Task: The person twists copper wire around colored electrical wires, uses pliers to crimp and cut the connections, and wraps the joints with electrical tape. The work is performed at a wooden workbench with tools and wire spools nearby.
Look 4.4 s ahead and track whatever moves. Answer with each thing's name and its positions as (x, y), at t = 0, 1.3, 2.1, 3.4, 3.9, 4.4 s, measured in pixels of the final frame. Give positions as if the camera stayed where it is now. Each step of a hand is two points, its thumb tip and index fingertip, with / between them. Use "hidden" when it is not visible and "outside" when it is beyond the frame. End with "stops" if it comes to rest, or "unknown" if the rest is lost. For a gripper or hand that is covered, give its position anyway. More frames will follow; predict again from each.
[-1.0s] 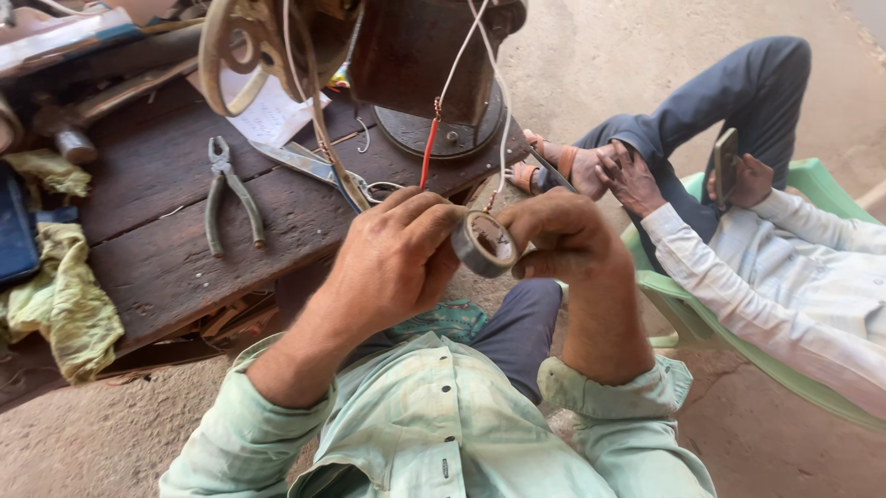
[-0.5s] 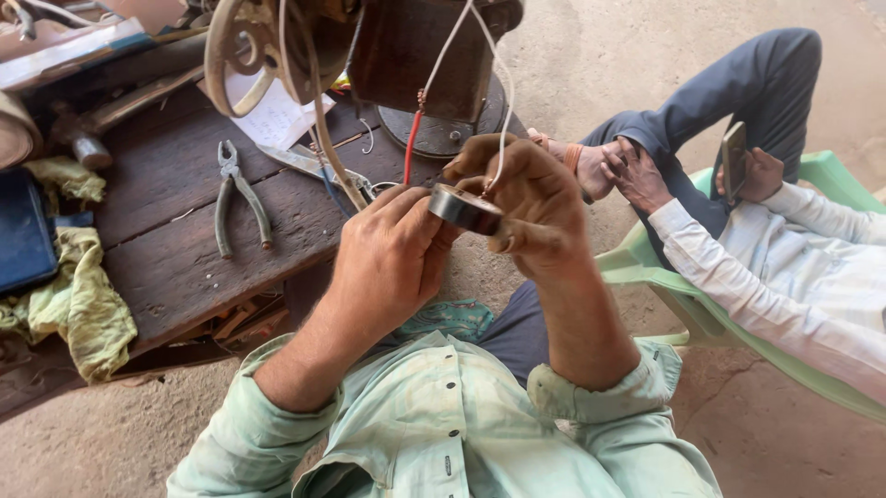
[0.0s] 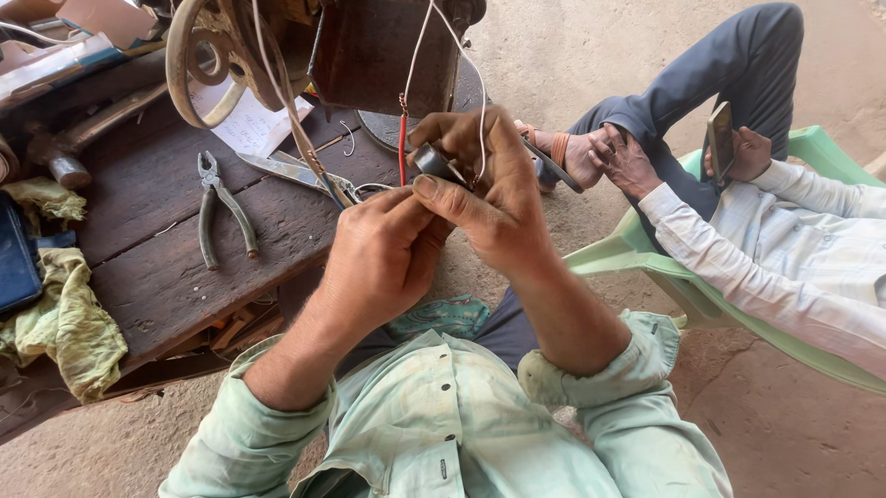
black electrical tape roll: (438, 165) (386, 217) (417, 232) (416, 199) (396, 193) (399, 169)
spliced white, red and blue electrical wires: (480, 169) (423, 184) (418, 183) (432, 149) (411, 166) (440, 140)
left hand: (448, 219)/(443, 209) (392, 241)/(389, 210) (377, 228)/(388, 183) (392, 212)/(383, 199) (390, 209)/(377, 198) (404, 213)/(401, 202)
right hand: (430, 185)/(445, 151) (425, 229)/(412, 179) (455, 218)/(419, 206) (413, 159)/(388, 168) (450, 195)/(413, 154) (416, 145)/(390, 142)

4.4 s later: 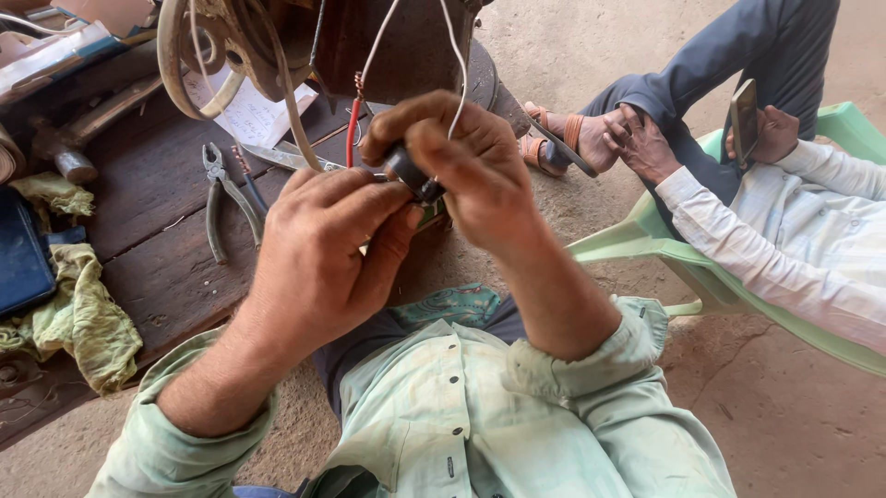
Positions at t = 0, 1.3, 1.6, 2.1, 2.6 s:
black electrical tape roll: (407, 167) (447, 208) (429, 211) (434, 211) (421, 190)
spliced white, red and blue electrical wires: (450, 136) (434, 164) stops
left hand: (413, 213)/(410, 201) (397, 201)/(393, 177) (402, 217)/(396, 192) (401, 213)/(392, 200) (403, 223)/(397, 209)
right hand: (425, 141)/(397, 138) (453, 170)/(423, 178) (472, 207)/(424, 175) (446, 163)/(413, 176) (457, 209)/(424, 149)

